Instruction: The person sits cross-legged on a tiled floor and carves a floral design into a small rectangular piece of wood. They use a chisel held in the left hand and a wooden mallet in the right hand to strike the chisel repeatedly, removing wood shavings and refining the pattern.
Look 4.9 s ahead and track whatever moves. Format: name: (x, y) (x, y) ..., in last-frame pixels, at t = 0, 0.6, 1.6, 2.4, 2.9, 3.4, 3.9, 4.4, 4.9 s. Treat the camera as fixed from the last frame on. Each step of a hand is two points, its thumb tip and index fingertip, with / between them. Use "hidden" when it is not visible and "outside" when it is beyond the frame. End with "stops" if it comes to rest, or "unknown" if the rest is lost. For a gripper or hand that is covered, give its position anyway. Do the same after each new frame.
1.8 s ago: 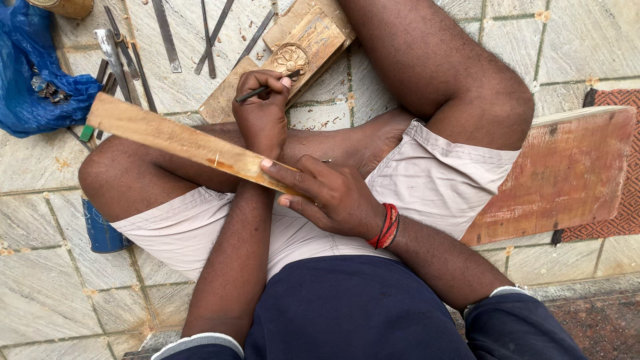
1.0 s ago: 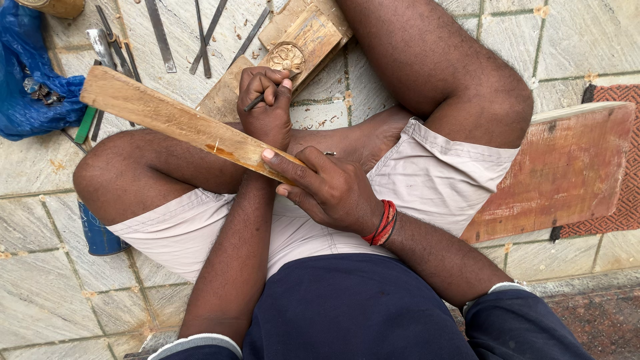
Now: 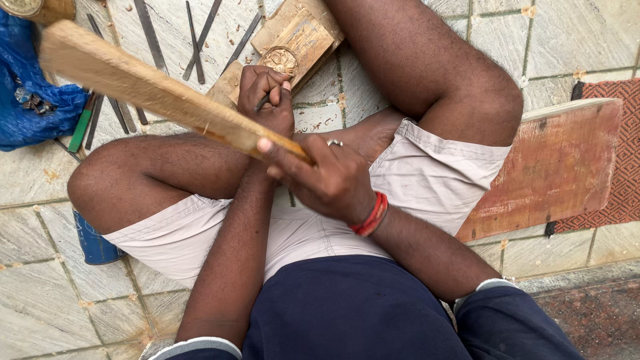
flat wooden mallet stick: (172, 101) (180, 113) (176, 125) (217, 95) (221, 83) (382, 47) (375, 49) (363, 47) (362, 46)
thin dark metal carving chisel: (266, 98) (263, 102) (266, 104) (276, 103) (285, 101) (247, 63) (281, 36) (282, 38) (294, 36)
left hand: (289, 88)/(281, 85) (284, 88)/(278, 106) (288, 88)/(279, 107) (289, 88)/(287, 104) (292, 90)/(290, 104) (274, 71)/(266, 61) (287, 54)/(284, 32) (287, 56)/(286, 31) (295, 57)/(296, 41)
right hand: (268, 176)/(262, 143) (273, 180)/(263, 150) (272, 189)/(262, 157) (287, 163)/(282, 127) (298, 157)/(298, 122) (371, 97)/(402, 49) (370, 95)/(376, 59) (364, 98)/(380, 58) (350, 86)/(363, 51)

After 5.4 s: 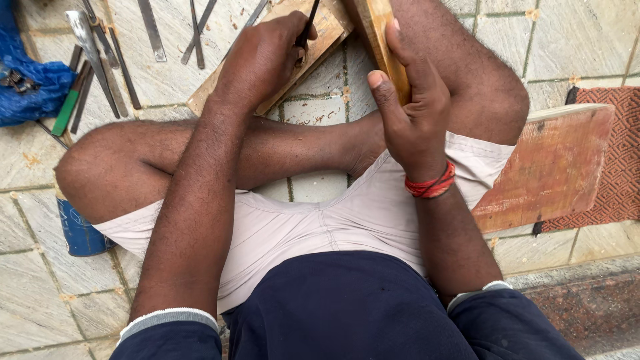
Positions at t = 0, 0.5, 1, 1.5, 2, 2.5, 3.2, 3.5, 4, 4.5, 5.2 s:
flat wooden mallet stick: (380, 35) (384, 36) (375, 37) (341, 29) (345, 30) (392, 32) (421, 14) (440, 9) (439, 11) (395, 13) (434, 10)
thin dark metal carving chisel: (309, 22) (287, 22) (295, 24) (298, 20) (298, 17) (279, 23) (323, 43) (342, 51) (335, 50) (337, 52) (341, 56)
left hand: (302, 47)/(307, 32) (294, 42)/(292, 24) (295, 46)/(294, 27) (292, 48)/(294, 29) (292, 52)/(294, 37) (292, 44)/(290, 38) (349, 29)/(352, 37) (370, 35)/(365, 42) (361, 34)/(362, 45) (365, 36)/(361, 48) (371, 46)/(364, 57)
right hand: (369, 72)/(384, 31) (378, 80)/(400, 36) (371, 82)/(392, 36) (345, 76)/(353, 33) (355, 81)/(366, 40) (389, 70)/(407, 24) (420, 72)/(419, 37) (427, 85)/(433, 51) (411, 95)/(433, 61) (382, 93)/(409, 60) (385, 100)/(415, 67)

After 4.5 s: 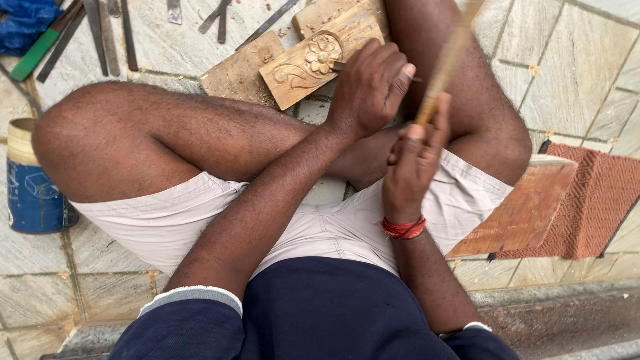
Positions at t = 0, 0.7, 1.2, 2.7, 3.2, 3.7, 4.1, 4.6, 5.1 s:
flat wooden mallet stick: (450, 55) (485, 64) (510, 64) (503, 58) (444, 50) (498, 58) (517, 63) (438, 49) (488, 57)
left hand: (412, 66)/(399, 74) (414, 77)/(398, 84) (413, 73)/(397, 85) (412, 74)/(396, 88) (414, 73)/(397, 88) (416, 75)/(397, 90) (413, 67)/(399, 83) (412, 72)/(394, 89) (412, 72)/(394, 90)
right hand: (418, 129)/(446, 102) (415, 134)/(446, 108) (431, 139)/(464, 114) (419, 143)/(453, 116) (405, 136)/(430, 106) (432, 137)/(459, 108) (429, 144)/(464, 119) (407, 134)/(433, 106) (421, 141)/(455, 114)

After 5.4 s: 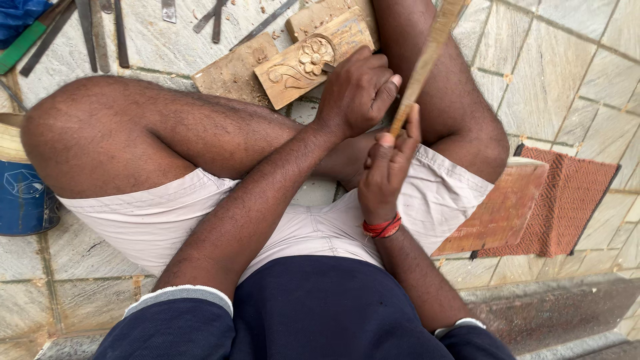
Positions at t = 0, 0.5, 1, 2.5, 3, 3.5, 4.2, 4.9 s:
flat wooden mallet stick: (428, 55) (484, 68) (481, 62) (466, 74) (454, 84) (441, 88) (397, 53) (433, 75)
thin dark metal carving chisel: (362, 81) (364, 80) (362, 78) (310, 30) (298, 30) (306, 28) (314, 38) (317, 29)
left hand: (398, 77)/(380, 94) (398, 76)/(379, 93) (394, 68)/(378, 89) outside/(317, 22) (313, 42)/(312, 32) (322, 47)/(320, 41) (329, 51)/(317, 41) (333, 37)/(332, 30)
right hand: (388, 137)/(418, 108) (395, 139)/(431, 113) (406, 141)/(440, 114) (430, 140)/(453, 111) (427, 140)/(451, 109) (417, 146)/(442, 113) (392, 125)/(421, 77) (429, 138)/(442, 102)

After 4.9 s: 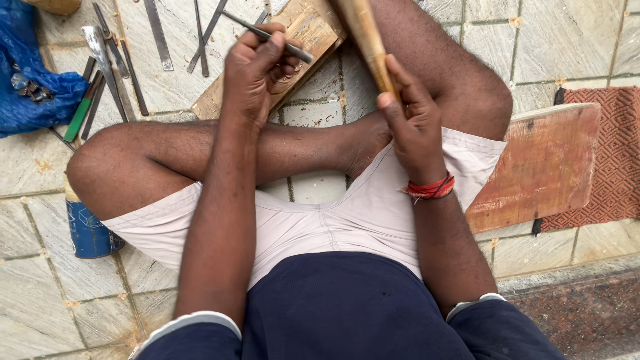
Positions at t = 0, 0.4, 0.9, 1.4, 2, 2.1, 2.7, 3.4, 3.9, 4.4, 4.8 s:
flat wooden mallet stick: (365, 35) (380, 31) (379, 29) (373, 36) (371, 38) (366, 39) (327, 31) (327, 30) (305, 28) (363, 29) (369, 30)
thin dark metal carving chisel: (266, 36) (244, 44) (240, 49) (252, 32) (268, 32) (270, 32) (276, 35) (278, 37) (286, 33) stops
left hand: (280, 37)/(281, 32) (264, 47)/(262, 41) (261, 49)/(258, 43) (272, 47)/(270, 30) (281, 41)/(276, 25) (281, 40)/(276, 26) (283, 38)/(277, 28) (285, 39)/(278, 31) (295, 45)/(281, 24) (293, 41)/(285, 28) (295, 40)/(288, 27)
right hand: (382, 94)/(390, 57) (384, 85)/(397, 50) (383, 83)/(395, 52) (380, 87)/(392, 56) (376, 86)/(389, 54) (373, 87)/(385, 52) (338, 60)/(338, 17) (333, 56)/(336, 18) (322, 53)/(319, 19) (350, 36)/(352, 19) (356, 44)/(361, 9)

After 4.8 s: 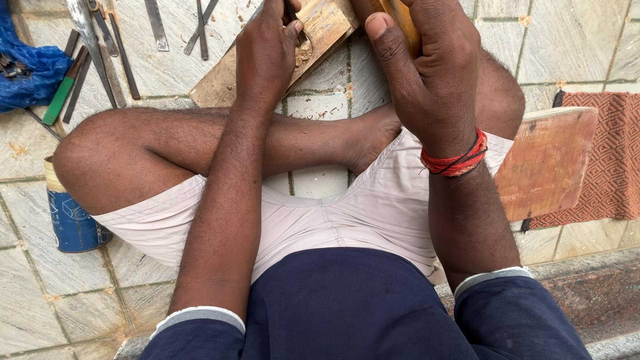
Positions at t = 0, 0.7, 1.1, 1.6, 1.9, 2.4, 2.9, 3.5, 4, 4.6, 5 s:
flat wooden mallet stick: (398, 18) (348, 14) (406, 21) (373, 24) (411, 23) (401, 20) (349, 14) (392, 21) (396, 7) outside outside
thin dark metal carving chisel: (292, 16) (300, 18) (305, 18) (312, 21) (298, 20) (293, 20) (291, 18) (274, 15) (255, 19) (381, 63) (346, 42)
left hand: (302, 24)/(295, 9) (306, 27)/(303, 12) (309, 25)/(309, 14) (314, 30)/(313, 17) (303, 26)/(299, 17) (301, 26)/(294, 12) (295, 30)/(285, 14) (268, 3)/outside (261, 14)/(272, 23) (372, 65)/(377, 55) (370, 37)/(373, 25)
right hand: (383, 33)/outside (360, 45)/(368, 10) (387, 29)/(395, 10) (378, 34)/(385, 6) (392, 28)/(399, 7) (383, 30)/(394, 4) (340, 32)/outside (402, 68)/(406, 35) (405, 66)/(406, 38) (417, 47)/(420, 21) (415, 43)/(418, 17)

